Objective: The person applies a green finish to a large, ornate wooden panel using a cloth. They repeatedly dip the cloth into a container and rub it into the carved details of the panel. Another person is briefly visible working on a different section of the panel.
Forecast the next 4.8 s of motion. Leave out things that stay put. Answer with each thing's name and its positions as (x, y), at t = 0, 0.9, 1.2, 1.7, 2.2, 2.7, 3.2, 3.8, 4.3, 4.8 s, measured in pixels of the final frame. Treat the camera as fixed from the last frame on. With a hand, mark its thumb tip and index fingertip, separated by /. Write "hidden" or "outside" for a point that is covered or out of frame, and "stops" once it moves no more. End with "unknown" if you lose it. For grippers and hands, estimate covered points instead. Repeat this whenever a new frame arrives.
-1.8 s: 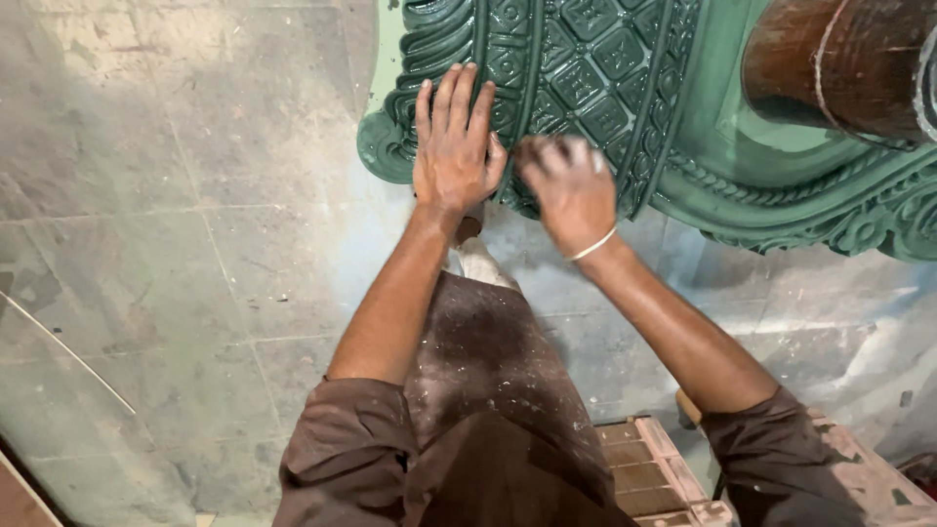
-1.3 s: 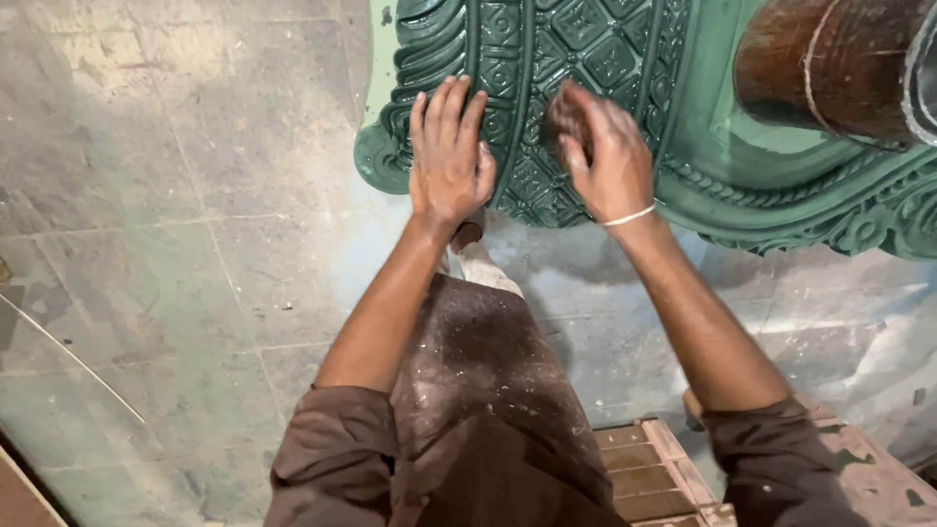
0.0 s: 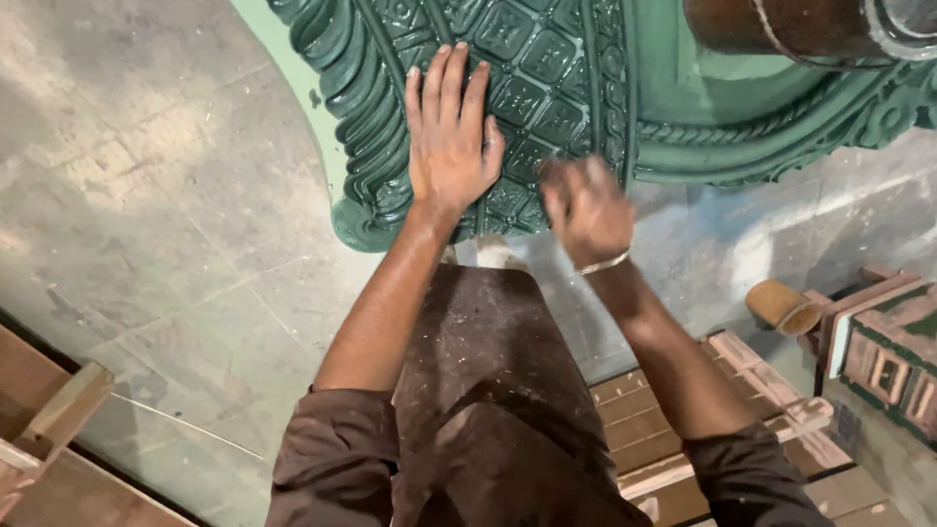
brown striped cloth: (558, 179) (556, 188) (601, 179) (535, 212) (583, 172) (580, 203) (529, 221) (595, 182) (557, 146) (571, 136)
left hand: (491, 119)/(480, 61) (493, 121)/(482, 64) (491, 119)/(483, 63) (485, 110)/(479, 59) (486, 113)/(480, 61) (490, 113)/(485, 63) (490, 113)/(484, 63) (495, 117)/(492, 66) (493, 75)/(490, 16) (482, 76)/(483, 14)
right hand: (554, 185)/(562, 169) (531, 189)/(550, 170) (573, 166)/(595, 134) (539, 203)/(571, 165) (578, 184)/(623, 146) (559, 218)/(595, 177) (531, 207)/(543, 185) (588, 182)/(604, 159) (561, 162)/(564, 134) (561, 138)/(569, 103)

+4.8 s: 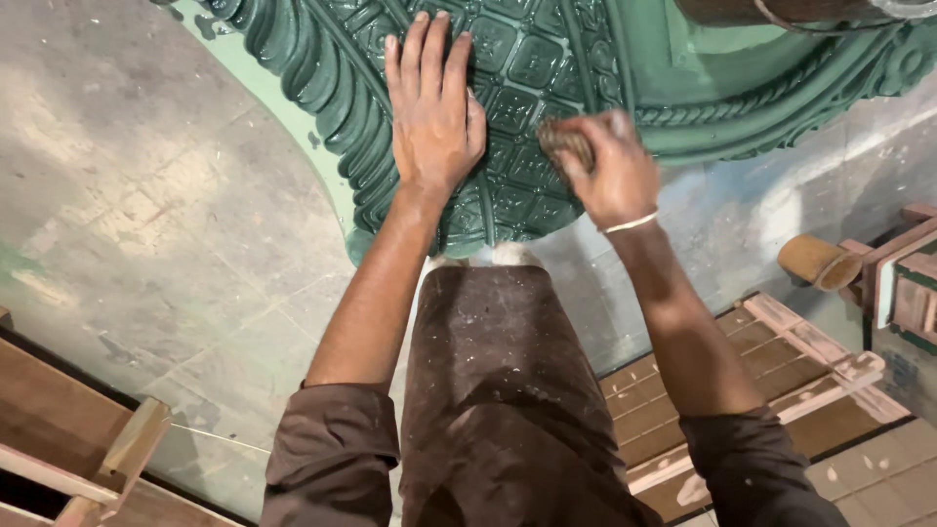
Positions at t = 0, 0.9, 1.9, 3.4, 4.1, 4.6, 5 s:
brown striped cloth: (565, 143) (523, 144) (536, 99) (515, 112) (528, 105) (525, 87) (571, 54)
left hand: (467, 94)/(461, 33) (466, 102)/(458, 40) (461, 104)/(452, 34) (449, 102)/(444, 30) (457, 104)/(452, 35) stops
right hand: (555, 146)/(559, 110) (518, 153)/(535, 129) (523, 91)/(538, 62) (509, 90)/(514, 67) (529, 76)/(545, 41) (524, 109)/(548, 63) (552, 82)/(571, 27)

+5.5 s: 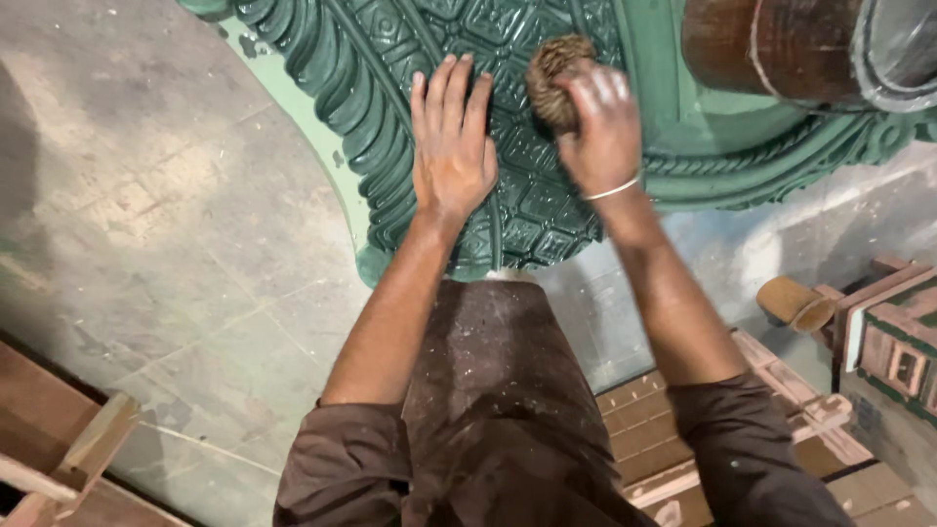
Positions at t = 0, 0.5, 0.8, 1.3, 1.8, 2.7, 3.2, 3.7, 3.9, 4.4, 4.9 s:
brown striped cloth: (558, 79) (597, 103) (589, 100) (637, 128) (580, 154) (580, 188) (597, 192) (576, 202) (587, 187) (587, 175) (584, 243)
right hand: (575, 125)/(569, 89) (579, 108)/(602, 78) (585, 98)/(624, 66) (611, 132)/(634, 102) (596, 165)/(592, 134) (580, 203)/(595, 169) (596, 199)/(598, 171) (584, 198)/(579, 173) (601, 199)/(590, 170) (585, 190)/(593, 156) (578, 250)/(594, 225)

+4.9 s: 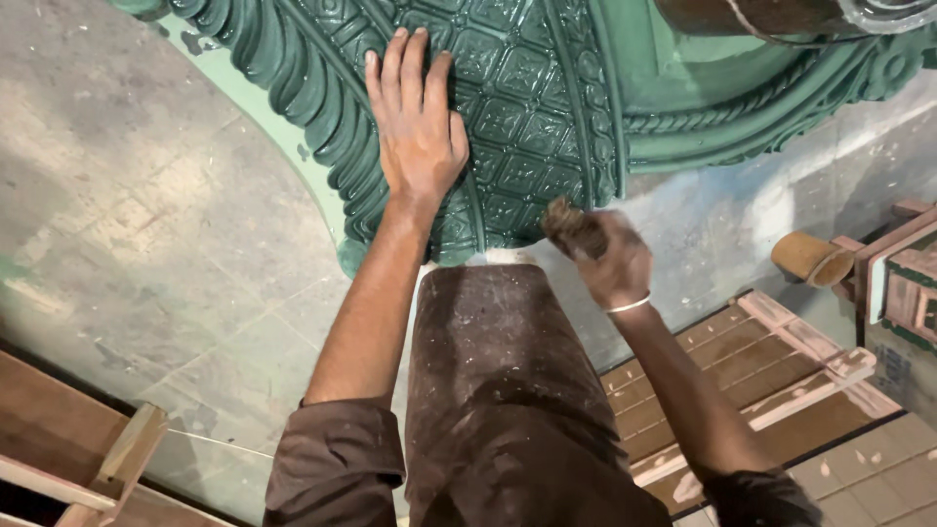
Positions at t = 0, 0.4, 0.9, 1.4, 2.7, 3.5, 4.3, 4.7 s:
brown striped cloth: (572, 230) (576, 233) (577, 222) (580, 217) (603, 190) (520, 39) (517, 18) outside
left hand: (450, 110)/(443, 51) (452, 111)/(447, 51) (452, 111)/(450, 54) (455, 109)/(455, 53) (455, 111)/(450, 53) (460, 110)/(453, 52) (467, 119)/(460, 56) (436, 32)/outside
right hand: (567, 237)/(582, 210) (565, 228)/(578, 214) (560, 227)/(581, 202) (588, 196)/(601, 182) (597, 185)/(604, 169) (524, 42)/outside (512, 29)/outside outside

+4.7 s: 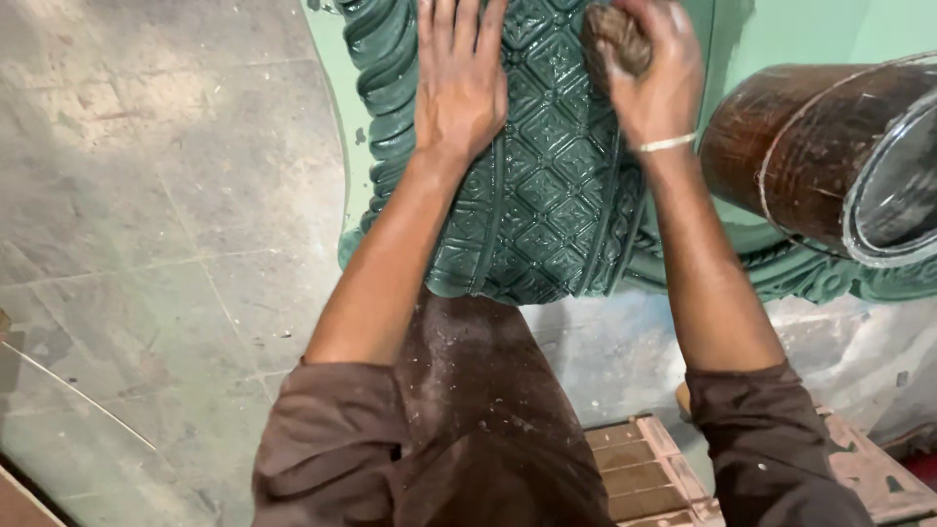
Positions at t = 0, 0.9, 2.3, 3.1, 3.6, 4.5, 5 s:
brown striped cloth: (615, 41) outside outside outside outside (482, 30) (614, 31)
left hand: (495, 59)/outside (498, 53)/outside outside outside outside outside outside
right hand: (597, 59)/(604, 22) (589, 6)/outside outside outside outside (486, 41)/outside (611, 49)/(622, 11)

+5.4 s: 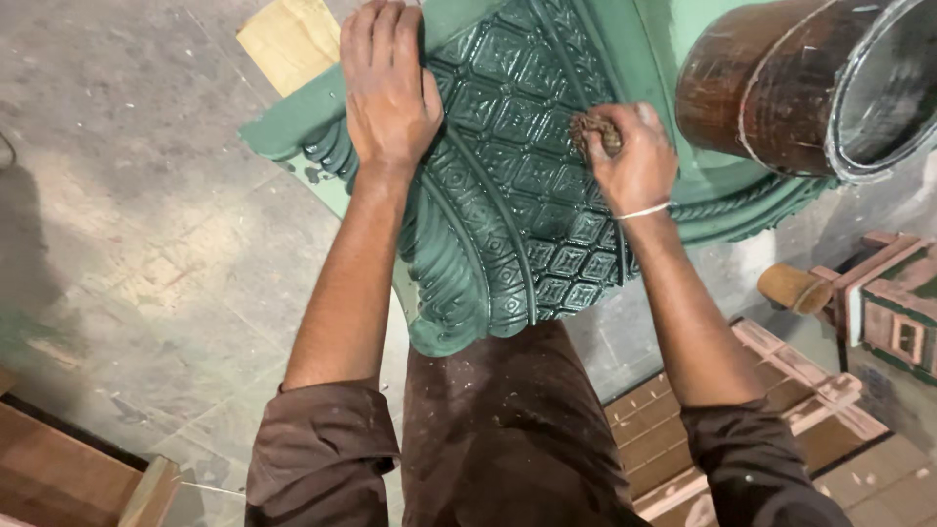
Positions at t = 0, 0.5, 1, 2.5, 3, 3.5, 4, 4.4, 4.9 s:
brown striped cloth: (594, 135) (602, 172) (597, 120) (650, 121) (567, 203) (516, 186) (516, 183) (538, 159) (517, 165)
right hand: (588, 149)/(592, 128) (593, 152)/(596, 136) (592, 116)/(599, 96) (621, 151)/(647, 100) (560, 201)/(565, 173) (520, 187)/(527, 174) (506, 189)/(509, 179) (520, 169)/(528, 141) (505, 173)/(516, 152)

